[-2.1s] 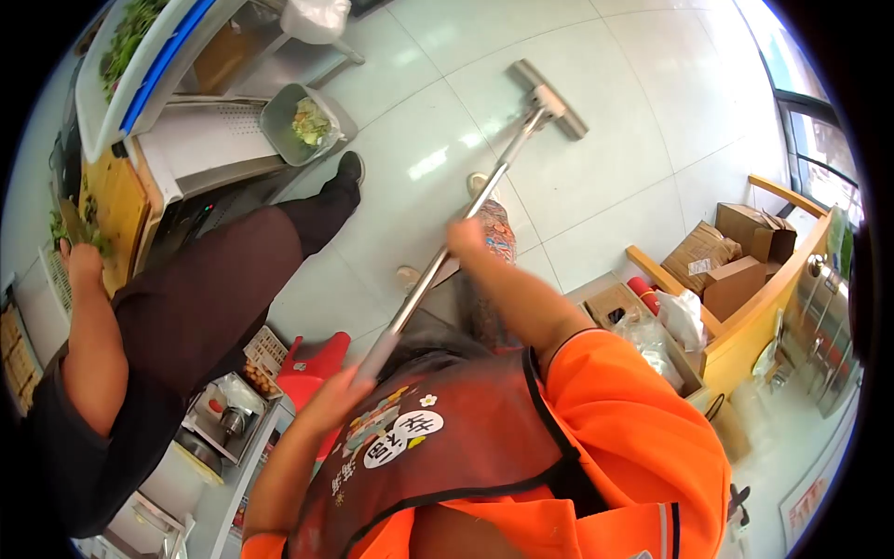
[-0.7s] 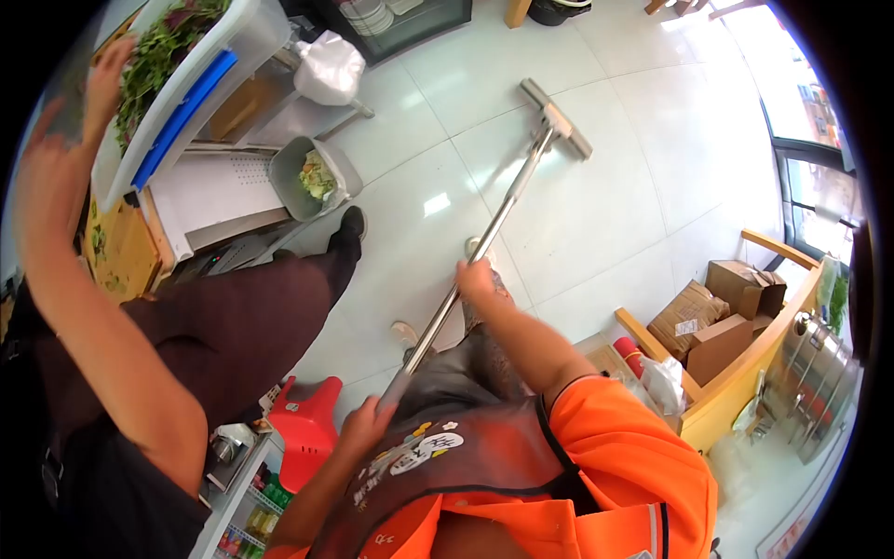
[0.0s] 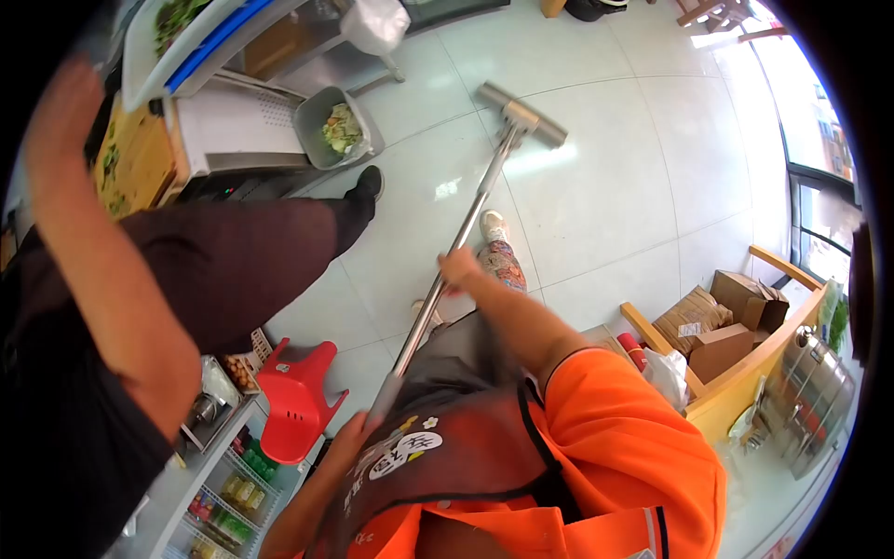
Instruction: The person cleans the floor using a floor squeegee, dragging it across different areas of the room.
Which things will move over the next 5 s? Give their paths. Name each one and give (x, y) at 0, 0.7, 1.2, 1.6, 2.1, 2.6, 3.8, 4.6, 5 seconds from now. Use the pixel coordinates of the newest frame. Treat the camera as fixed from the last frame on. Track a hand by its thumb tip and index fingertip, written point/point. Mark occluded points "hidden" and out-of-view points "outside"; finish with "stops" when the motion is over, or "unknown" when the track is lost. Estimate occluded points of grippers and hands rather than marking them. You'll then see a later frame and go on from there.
long-handled floor squeegee mop: (468, 222) (530, 192) (499, 240) (411, 325) (568, 249) (521, 291) (473, 332) (540, 302) (427, 359)
left hand: (373, 420)/(372, 417) (436, 347)/(431, 352) (377, 397)/(371, 388) (277, 489)/(271, 480) (415, 407)/(404, 388) (391, 422)/(387, 426) (317, 452)/(309, 454) (411, 425)/(407, 435) (291, 481)/(287, 469)
right hand: (436, 275)/(449, 274) (506, 209)/(505, 218) (466, 271)/(463, 283) (358, 357)/(358, 359) (525, 256)/(523, 262) (478, 298)/(482, 301) (420, 351)/(428, 352) (487, 315)/(490, 314) (368, 369)/(367, 369)

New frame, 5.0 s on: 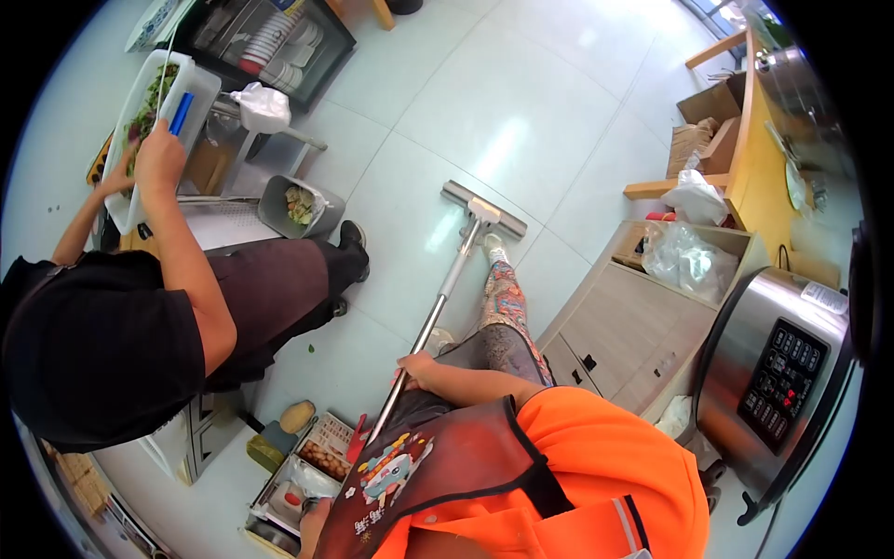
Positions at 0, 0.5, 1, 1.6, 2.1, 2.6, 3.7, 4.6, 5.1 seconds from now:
long-handled floor squeegee mop: (437, 307) (571, 121) (510, 187) (554, 140) (542, 180) (596, 125) (617, 84) (469, 251) (572, 27)
left hand: (346, 483)/(345, 477) (530, 216)/(524, 219) (397, 338)/(405, 325) (490, 231)/(483, 228) (453, 299)/(448, 286) (546, 204)/(542, 210) (593, 135)/(593, 147) (364, 449)/(362, 430) (571, 70)/(570, 79)
right hand: (402, 357)/(403, 360) (542, 151)/(542, 158) (458, 243)/(467, 250) (510, 184)/(518, 189) (495, 221)/(508, 228) (554, 169)/(559, 176) (591, 123)/(593, 126) (430, 295)/(430, 296) (554, 53)/(554, 65)

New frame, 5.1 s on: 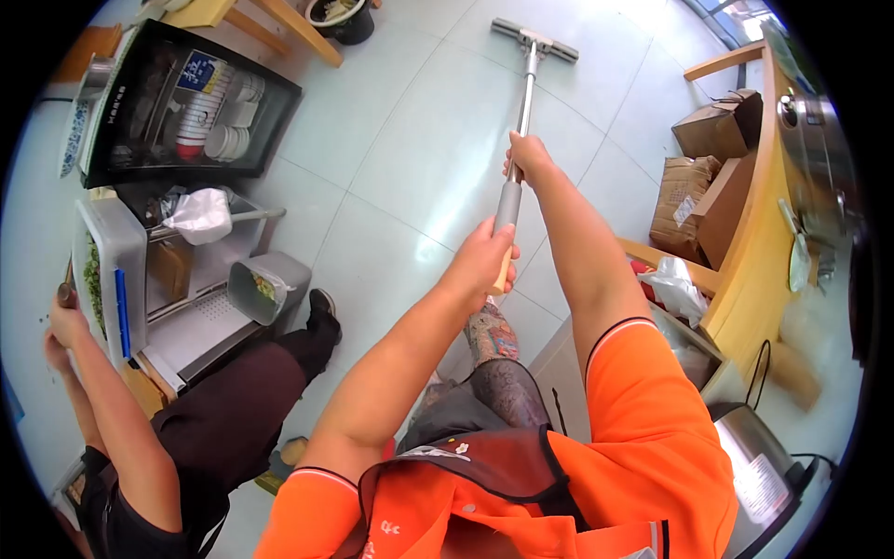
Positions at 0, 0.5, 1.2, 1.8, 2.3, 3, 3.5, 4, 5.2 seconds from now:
long-handled floor squeegee mop: (525, 115) (416, 294) (572, 99) (483, 260) (620, 93) (619, 165) (524, 249) (663, 136) (550, 64)
left hand: (502, 236)/(504, 237) (321, 486)/(324, 465) (539, 220)/(526, 202) (354, 449)/(354, 425) (590, 167)/(578, 165) (546, 280)/(541, 271) (360, 424)/(362, 400) (619, 201)/(615, 220) (522, 196)/(509, 185)
right hand: (505, 140)/(504, 157) (382, 360)/(386, 352) (544, 151)/(547, 156) (426, 325)/(433, 327) (596, 123)/(596, 131) (586, 202)/(582, 207) (459, 290)/(458, 292) (629, 154)/(626, 158) (527, 97)/(526, 112)

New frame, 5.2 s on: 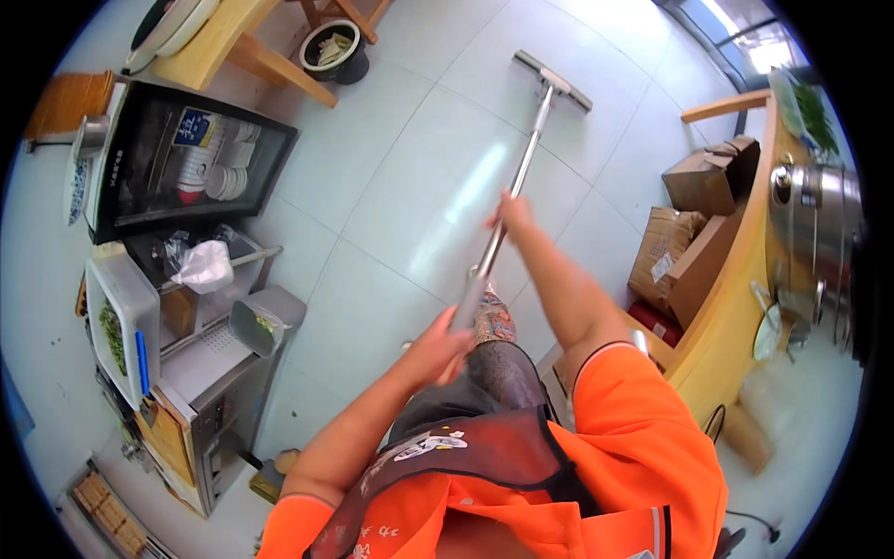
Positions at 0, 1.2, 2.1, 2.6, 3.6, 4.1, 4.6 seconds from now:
long-handled floor squeegee mop: (520, 175) (317, 484) (329, 526) (283, 525) (293, 538) (358, 496) (352, 456)
left hand: (465, 338)/(461, 315) outside outside outside outside outside (284, 523)/(290, 514)
right hand: (500, 193)/(498, 209) (336, 478)/(341, 481) (337, 480)/(346, 482) (297, 461)/(311, 461) (311, 468)/(312, 468) (403, 427)/(402, 427) (358, 442)/(363, 440)

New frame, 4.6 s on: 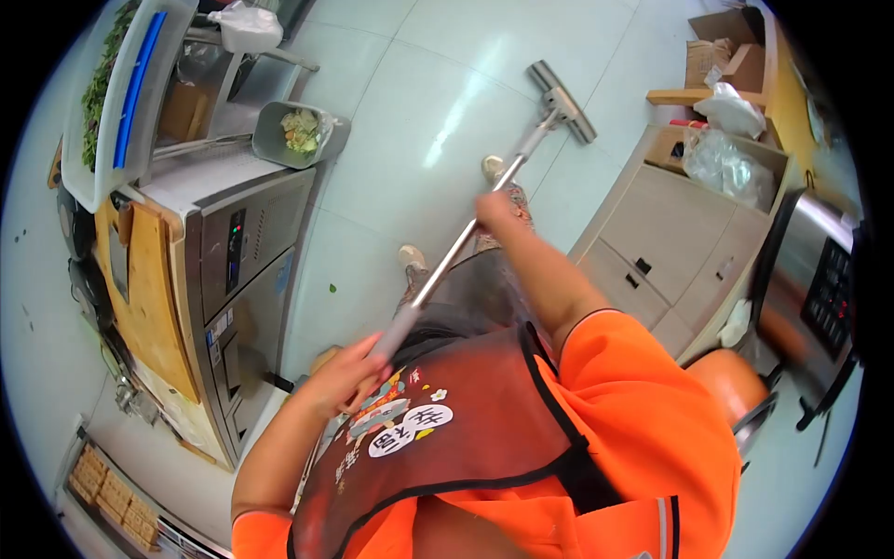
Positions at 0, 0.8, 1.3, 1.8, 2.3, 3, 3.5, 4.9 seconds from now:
long-handled floor squeegee mop: (499, 186) (610, 161) (522, 277) (477, 289) (508, 210) (457, 248) (419, 326) (383, 324)
left hand: (381, 357)/(390, 338) (538, 301)/(530, 305) (411, 413)/(408, 410) (385, 448)/(383, 440) (455, 377)/(463, 381) (416, 425)/(418, 427) (379, 475)/(384, 478) (388, 473)/(396, 472)
right hand: (474, 215)/(480, 211) (576, 169)/(570, 177) (485, 280)/(485, 285) (443, 310)/(443, 315) (487, 235)/(491, 237) (447, 266)/(448, 275) (415, 352)/(420, 353) (392, 371)/(400, 367)

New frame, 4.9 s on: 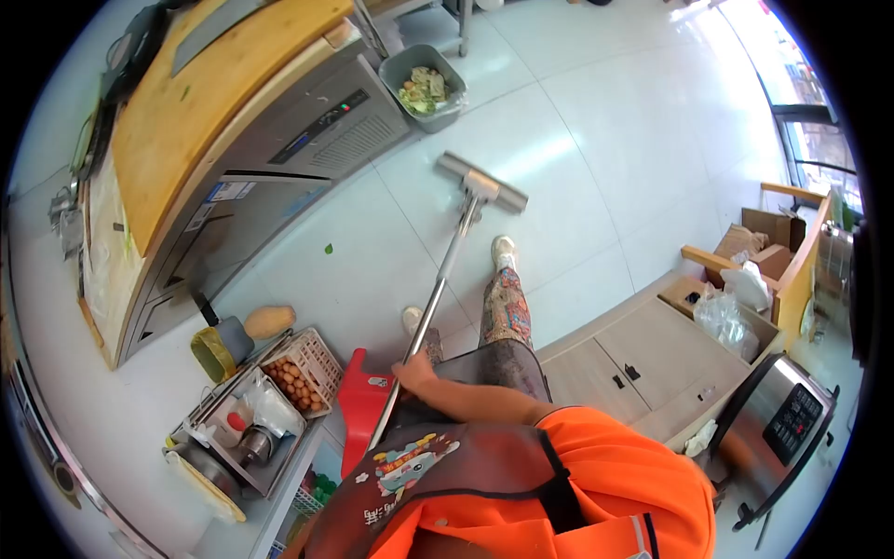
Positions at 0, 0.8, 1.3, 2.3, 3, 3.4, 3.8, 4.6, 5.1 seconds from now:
long-handled floor squeegee mop: (432, 300) (489, 208) (463, 236) (445, 273) (566, 87) (548, 145) (415, 298) (631, 219) (390, 381)
left hand: (357, 472)/(360, 474) (438, 391)/(436, 397) (378, 425)/(370, 431) (350, 459)/(348, 462) (538, 181)/(530, 198) (493, 268)/(484, 278) (270, 469)/(265, 473) (614, 245)/(627, 266) (273, 482)/(297, 500)
right hand: (400, 356)/(408, 357) (474, 262)/(475, 255) (436, 280)/(443, 284) (417, 313)/(426, 315) (545, 112)/(547, 124) (522, 184)/(532, 186) (374, 318)/(375, 327) (629, 197)/(629, 202) (426, 304)/(434, 315)

